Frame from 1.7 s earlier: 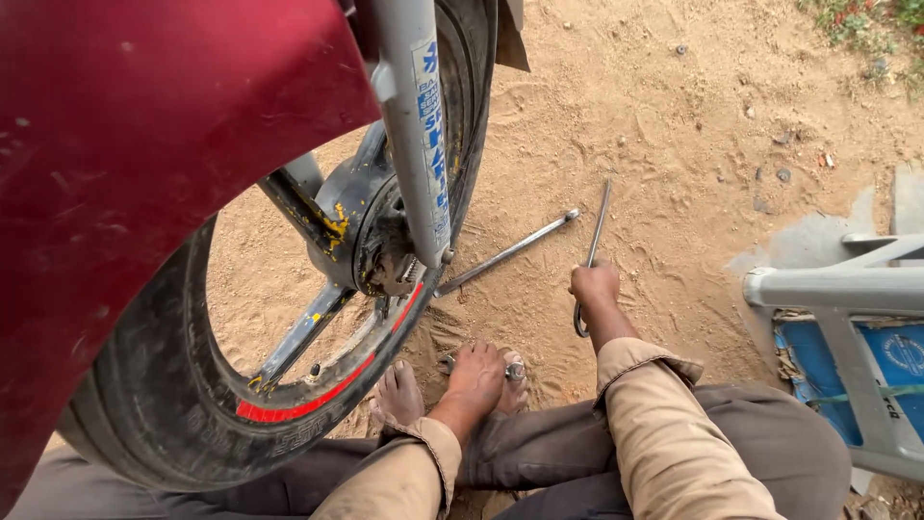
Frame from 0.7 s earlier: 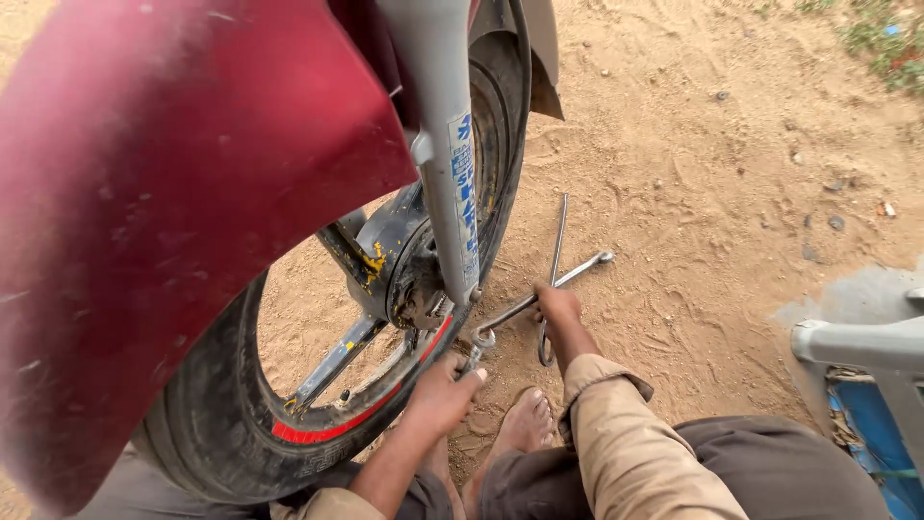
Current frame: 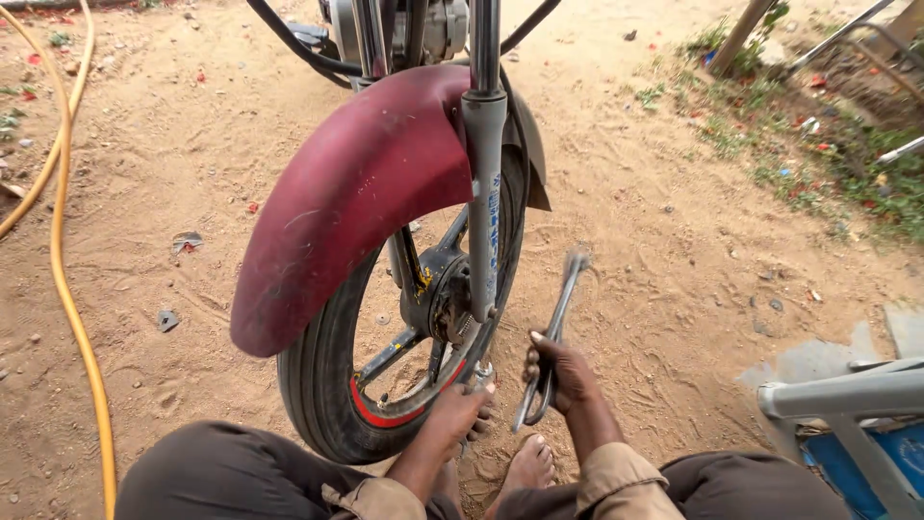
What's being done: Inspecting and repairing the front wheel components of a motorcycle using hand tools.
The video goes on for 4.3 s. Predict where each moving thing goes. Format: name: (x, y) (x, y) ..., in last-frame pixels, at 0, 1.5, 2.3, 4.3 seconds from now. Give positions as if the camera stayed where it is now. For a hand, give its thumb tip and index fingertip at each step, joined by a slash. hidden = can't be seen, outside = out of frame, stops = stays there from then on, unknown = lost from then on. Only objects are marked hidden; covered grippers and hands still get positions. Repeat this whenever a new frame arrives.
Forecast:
long steel spanner: (550, 341) (480, 438) (461, 425) (460, 405)
metal rod with loop handle: (552, 347) (476, 459) (468, 452) (456, 410)
left hand: (490, 393)/(486, 402) (497, 450)/(491, 457) (481, 427)/(479, 437) (483, 432)/(474, 450)
right hand: (539, 336)/(542, 334) (490, 326)/(481, 329) (475, 317)/(474, 319) (481, 328)/(473, 329)

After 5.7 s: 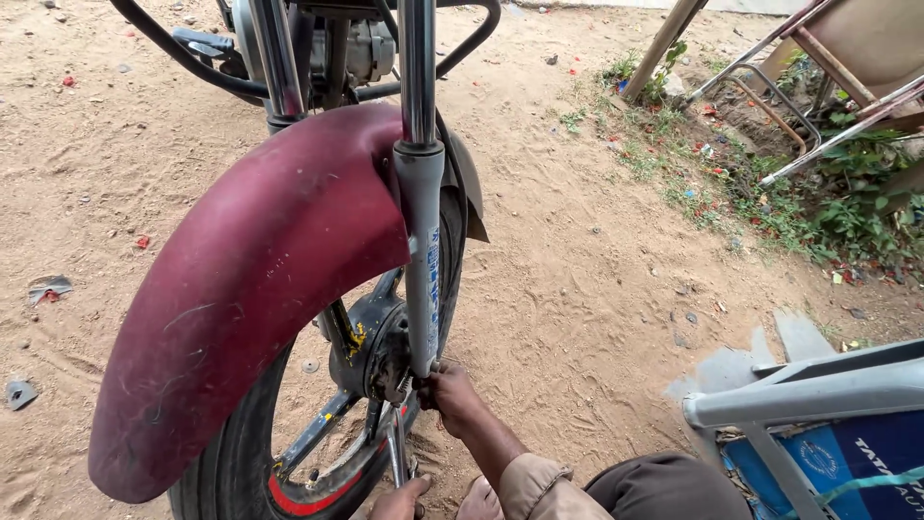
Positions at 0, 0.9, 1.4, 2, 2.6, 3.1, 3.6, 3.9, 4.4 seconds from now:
small steel wrench: hidden hidden hidden outside (385, 417) (395, 411) (398, 409) (402, 400) (407, 398)
right hand: (423, 373)/(417, 375) (417, 368)/(411, 368) (416, 367)/(410, 369) (426, 366)/(417, 364) (417, 371)/(416, 369) (427, 368)/(419, 368) (424, 368)/(419, 372) (426, 370)/(418, 376) (449, 345)/(457, 329)

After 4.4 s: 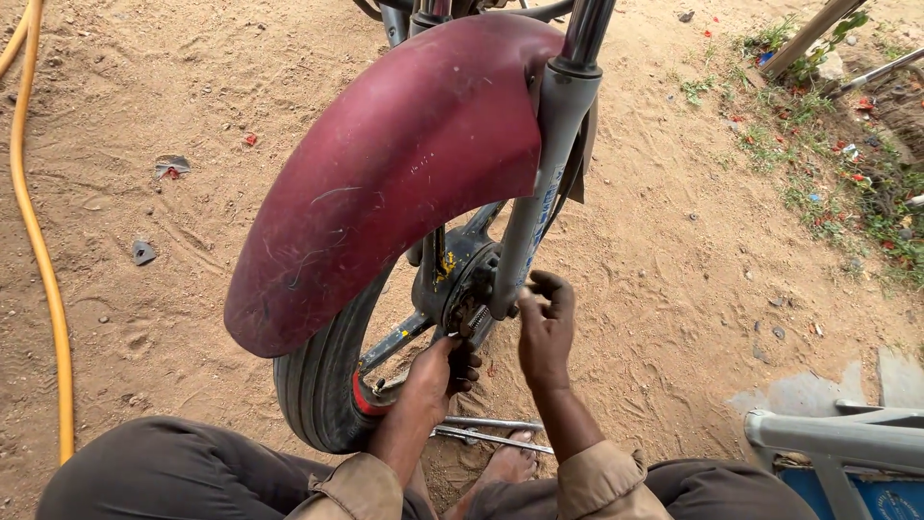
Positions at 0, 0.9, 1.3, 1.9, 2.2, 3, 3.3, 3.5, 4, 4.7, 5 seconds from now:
small steel wrench: (468, 332) (464, 331) (464, 329) (469, 324) (471, 323) (462, 335) (458, 331) (447, 330) hidden hidden hidden
right hand: (527, 290)/(536, 277) (476, 287)/(496, 280) (468, 326)/(506, 276) (475, 325)/(510, 278) (494, 309)/(512, 275) (493, 307)/(509, 281) (484, 297)/(506, 278) (479, 287)/(504, 261) stops

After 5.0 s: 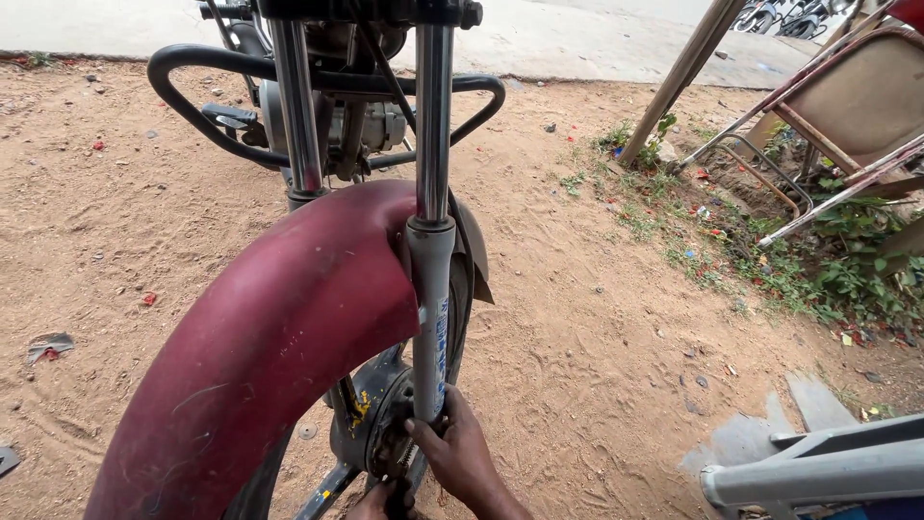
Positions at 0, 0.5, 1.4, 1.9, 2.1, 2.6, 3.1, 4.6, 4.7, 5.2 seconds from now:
right hand: (410, 422)/(429, 390) (411, 423)/(434, 387) (428, 453)/(439, 435) (417, 453)/(413, 459) (419, 446)/(416, 455) (412, 449)/(408, 459) (411, 448)/(408, 459) (416, 445)/(409, 450) stops

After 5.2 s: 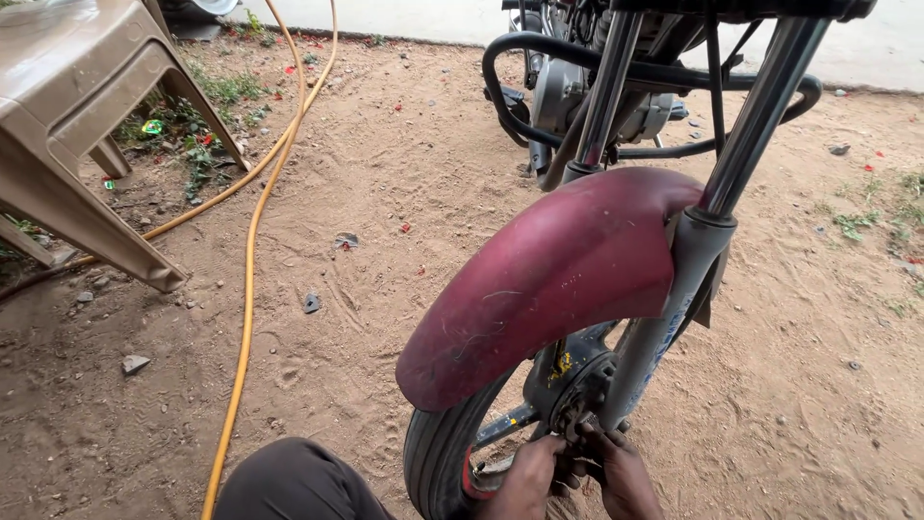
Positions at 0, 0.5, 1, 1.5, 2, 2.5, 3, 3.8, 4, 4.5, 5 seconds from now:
right hand: (590, 426)/(581, 429) (595, 423)/(587, 428) (608, 426)/(598, 418) (597, 421)/(591, 419) (599, 422)/(591, 421) (609, 430)/(601, 423) (608, 427)/(599, 422) (599, 423)/(595, 424) (608, 428)/(598, 425) (587, 424)/(581, 437) (585, 421)/(579, 434)

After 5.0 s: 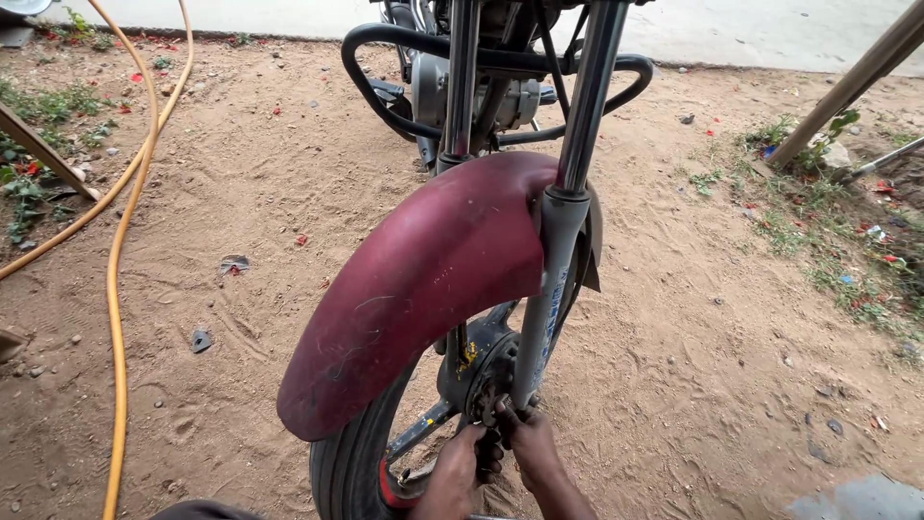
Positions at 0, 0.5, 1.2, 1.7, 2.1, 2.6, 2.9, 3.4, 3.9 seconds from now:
right hand: (499, 404)/(496, 417) (508, 400)/(505, 408) (510, 401)/(507, 400) (516, 404)/(507, 399) (518, 401)/(511, 401) (506, 408)/(498, 413) (507, 405)/(501, 410) (508, 405)/(503, 414) (508, 407)/(499, 418)

